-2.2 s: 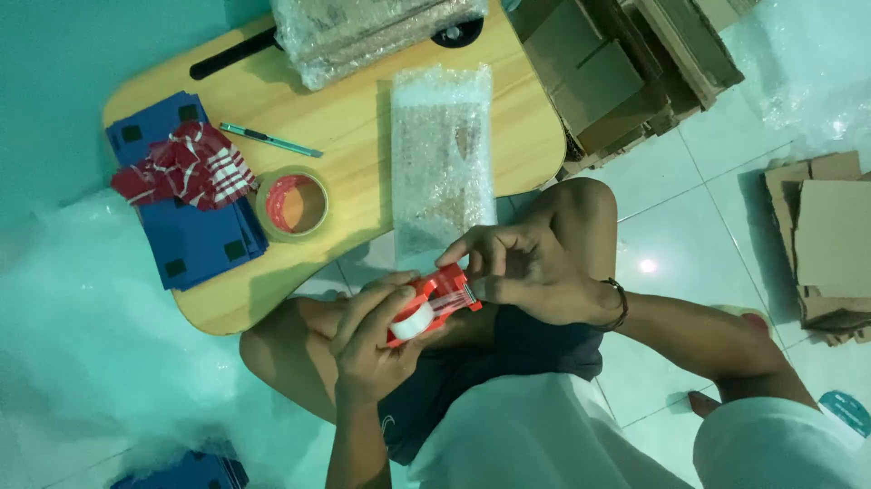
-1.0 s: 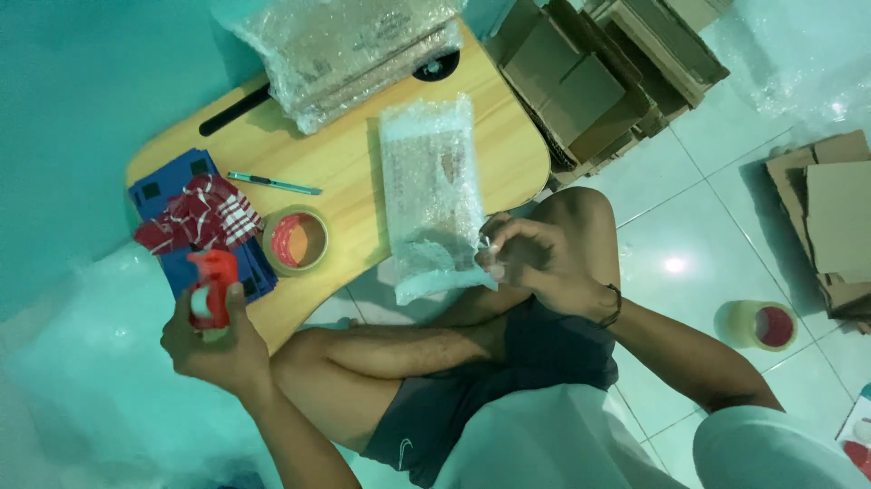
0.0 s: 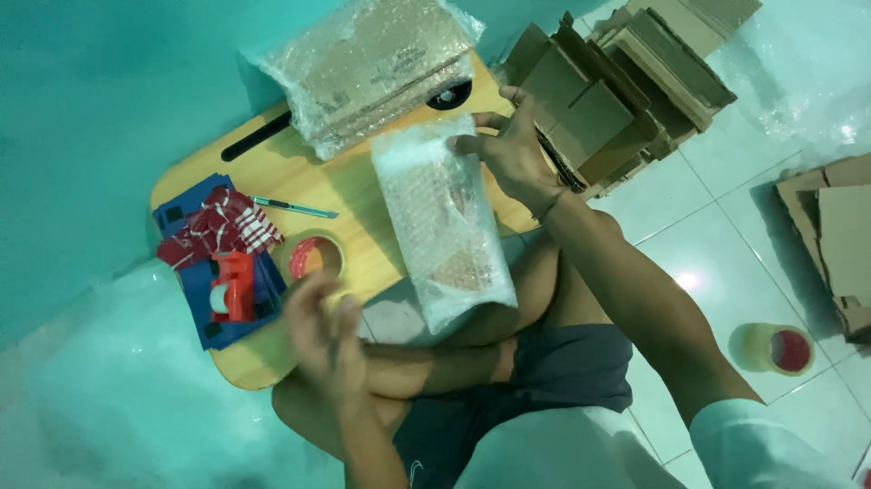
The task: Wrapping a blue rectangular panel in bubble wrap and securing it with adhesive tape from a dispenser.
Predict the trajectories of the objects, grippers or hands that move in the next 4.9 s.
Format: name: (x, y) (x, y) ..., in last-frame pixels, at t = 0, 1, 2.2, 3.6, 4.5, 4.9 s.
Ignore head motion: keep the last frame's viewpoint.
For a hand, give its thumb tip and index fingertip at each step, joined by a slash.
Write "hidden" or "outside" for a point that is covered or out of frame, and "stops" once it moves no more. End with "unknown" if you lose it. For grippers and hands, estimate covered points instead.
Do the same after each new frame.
bubble-wrapped package: (442, 224) (444, 245) (448, 254) (445, 283) (442, 282) (437, 282)
left hand: (355, 304)/(324, 277) (415, 231)/(406, 193) (434, 244)/(368, 211) (418, 393)/(446, 300) (415, 383)/(455, 306) (419, 380)/(448, 305)
right hand: (459, 144)/(501, 92) (465, 195)/(466, 132) (476, 229)/(505, 163) (474, 307)/(464, 289) (479, 303)/(464, 284) (478, 306)/(484, 278)

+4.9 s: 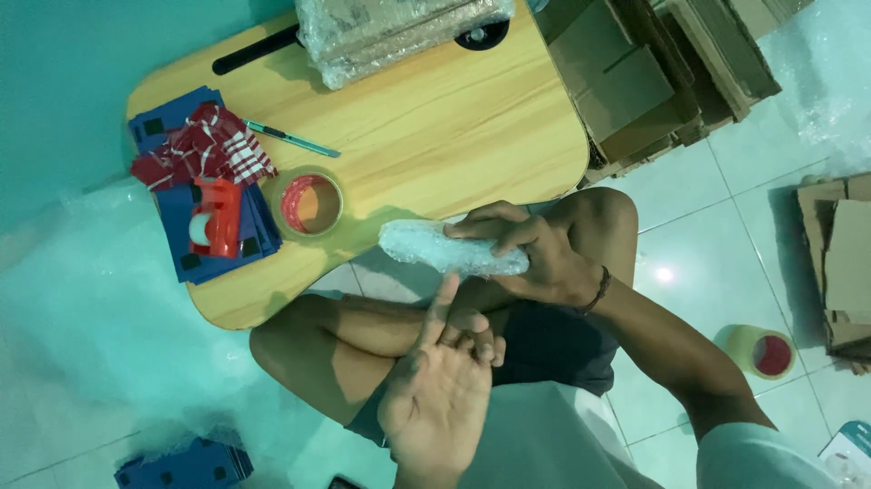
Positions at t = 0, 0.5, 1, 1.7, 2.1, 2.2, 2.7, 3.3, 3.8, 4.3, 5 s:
bubble-wrapped package: (449, 250) (445, 247) (445, 237) (467, 228) (467, 226) (467, 222) (468, 226) (458, 213) (454, 217) stops
left hand: (419, 353)/(456, 275) (453, 327)/(418, 302) (446, 248)/(459, 247) (449, 172)/(455, 172) (478, 201)/(452, 158) (473, 197)/(449, 156) (476, 201)/(446, 160) (447, 202)/(385, 168) (442, 204)/(381, 171) (441, 210)/(382, 172) (407, 324)/(393, 295)
right hand: (485, 279)/(497, 251) (480, 273)/(494, 256) (462, 253)/(477, 233) (447, 180)/(465, 158) (453, 150)/(470, 138) (454, 149)/(470, 137) (451, 152)/(470, 124) (446, 158)/(457, 117) (444, 167)/(454, 126) (447, 163)/(453, 124) (479, 156)/(473, 127)

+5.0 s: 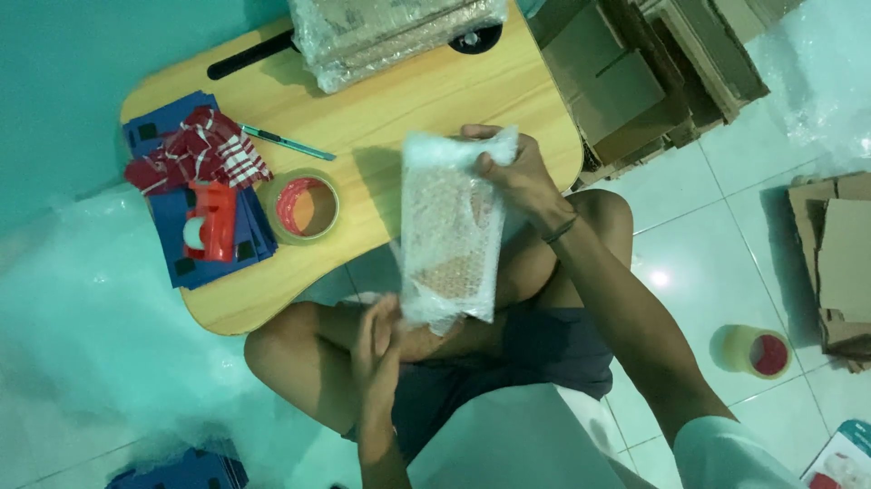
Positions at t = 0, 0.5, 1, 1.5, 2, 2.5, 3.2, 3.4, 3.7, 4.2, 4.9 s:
bubble-wrapped package: (452, 227) (453, 212) (463, 209) (452, 206) (426, 103) outside outside outside outside stops
left hand: (403, 330)/(389, 301) (438, 311)/(434, 284) (430, 254)/(414, 256) (425, 258)/(388, 245) (363, 231)/(273, 149) (347, 35)/outside (348, 37)/outside (344, 33)/outside (334, 86)/(271, 40) (246, 392)/(244, 389) (291, 393)/(258, 388)
right hand: (473, 163)/(467, 134) (540, 137)/(521, 124) (563, 165)/(560, 139) (509, 222)/(538, 145) (533, 118)/(536, 112) outside outside outside (494, 22)/outside (337, 301)/(331, 308) (305, 390)/(259, 376)

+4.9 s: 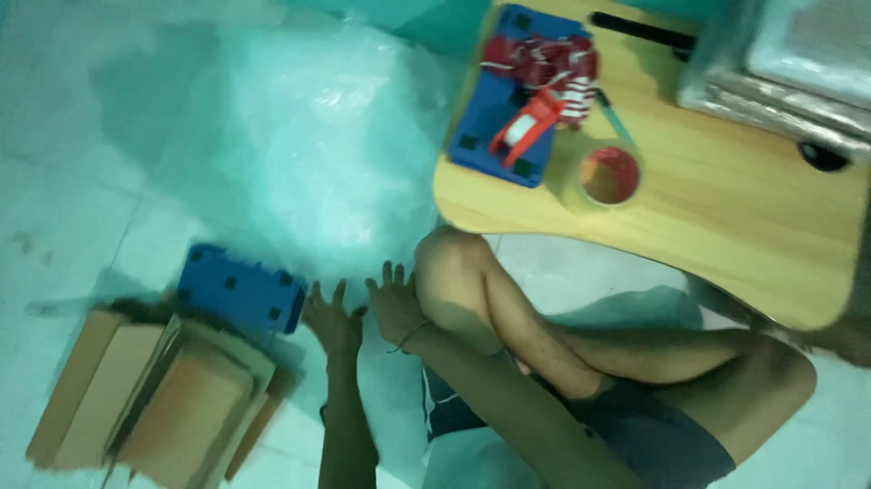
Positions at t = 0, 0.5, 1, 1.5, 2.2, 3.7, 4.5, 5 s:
bubble wrap sheet: (327, 156) (314, 179) (308, 180) (291, 195) (217, 273) hidden (349, 169) (809, 257)
packing tape roll with red core: (607, 175) (607, 175) (607, 175) (607, 175) (607, 175) (607, 175) (600, 191) (596, 197)
left hand: (364, 309)/(343, 285) (336, 316)/(334, 306) (285, 307)/(287, 292) (214, 311)/(228, 293) (68, 290)/(72, 281) unknown
right hand: (399, 318)/(370, 279) (357, 308)/(358, 281) (362, 287)/(356, 275) (363, 299)/(360, 272) (337, 301)/(355, 274) (348, 313)/(343, 312) (573, 223)/(639, 179) outside/(826, 231)

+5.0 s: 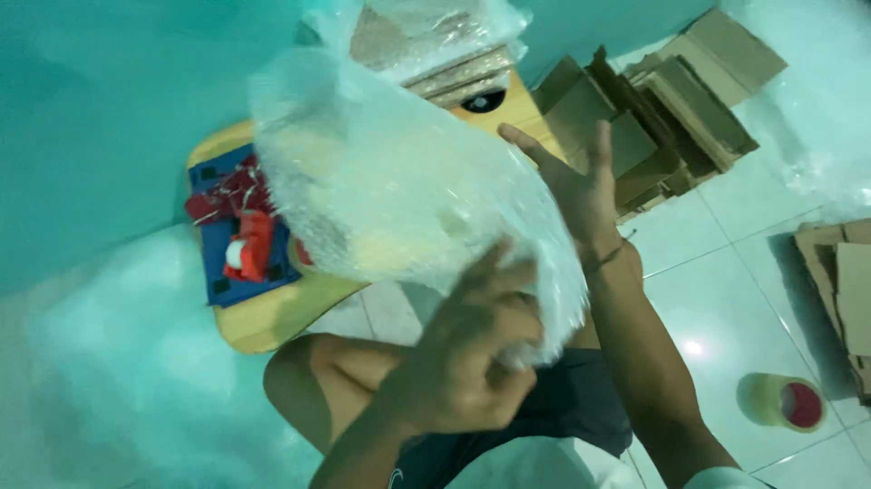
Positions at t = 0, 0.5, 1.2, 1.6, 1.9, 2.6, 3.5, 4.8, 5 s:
bubble wrap sheet: (415, 197) (484, 258) (542, 242) (546, 251) (552, 231) (491, 205) (447, 135) (454, 150) (452, 150)
left hand: (520, 354)/(527, 335) (499, 383)/(503, 362) (457, 419)/(402, 375) (467, 386)/(465, 384) (529, 403)/(521, 365) (435, 212)/(395, 175) (389, 98)/(337, 64) (474, 197)/(448, 168) (471, 200)/(445, 170)
right hand: (603, 130)/(496, 134) (560, 355)/(534, 241) (503, 270)/(568, 225) (611, 190)/(626, 144) (594, 101)/(614, 82) (616, 112)/(586, 116) (480, 188)/(472, 140) (487, 200)/(493, 160) (490, 202)/(495, 163)

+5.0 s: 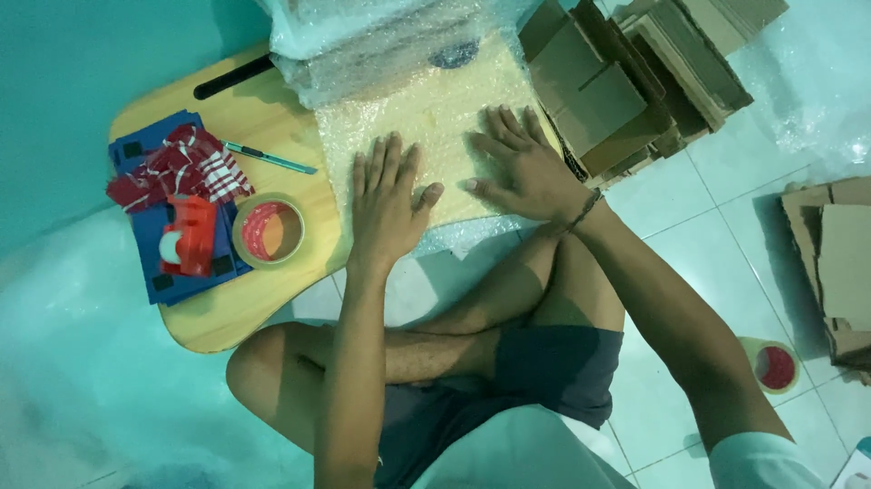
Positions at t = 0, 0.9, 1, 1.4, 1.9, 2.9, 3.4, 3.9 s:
red tape dispenser: (188, 235) (188, 235) (188, 235) (188, 235) (189, 208) (275, 112) (290, 139) (256, 164)
red and white checked cloth: (182, 168) (182, 168) (182, 168) (182, 168) (176, 147) (237, 74) (224, 105) (224, 105)
left hand: (446, 184)/(417, 148) (364, 241)/(337, 210) (307, 250)/(274, 226) (181, 241)/(136, 219) (216, 199)/(158, 155) (273, 116)/(272, 93) (300, 150)/(284, 108) (134, 215)/(98, 198)
right hand: (466, 187)/(472, 140) (473, 185)/(473, 147) (461, 185)/(461, 154) (415, 190)/(414, 159) (405, 190)/(414, 154) (413, 193)/(418, 155) (458, 176)/(430, 167) (318, 199)/(326, 174)

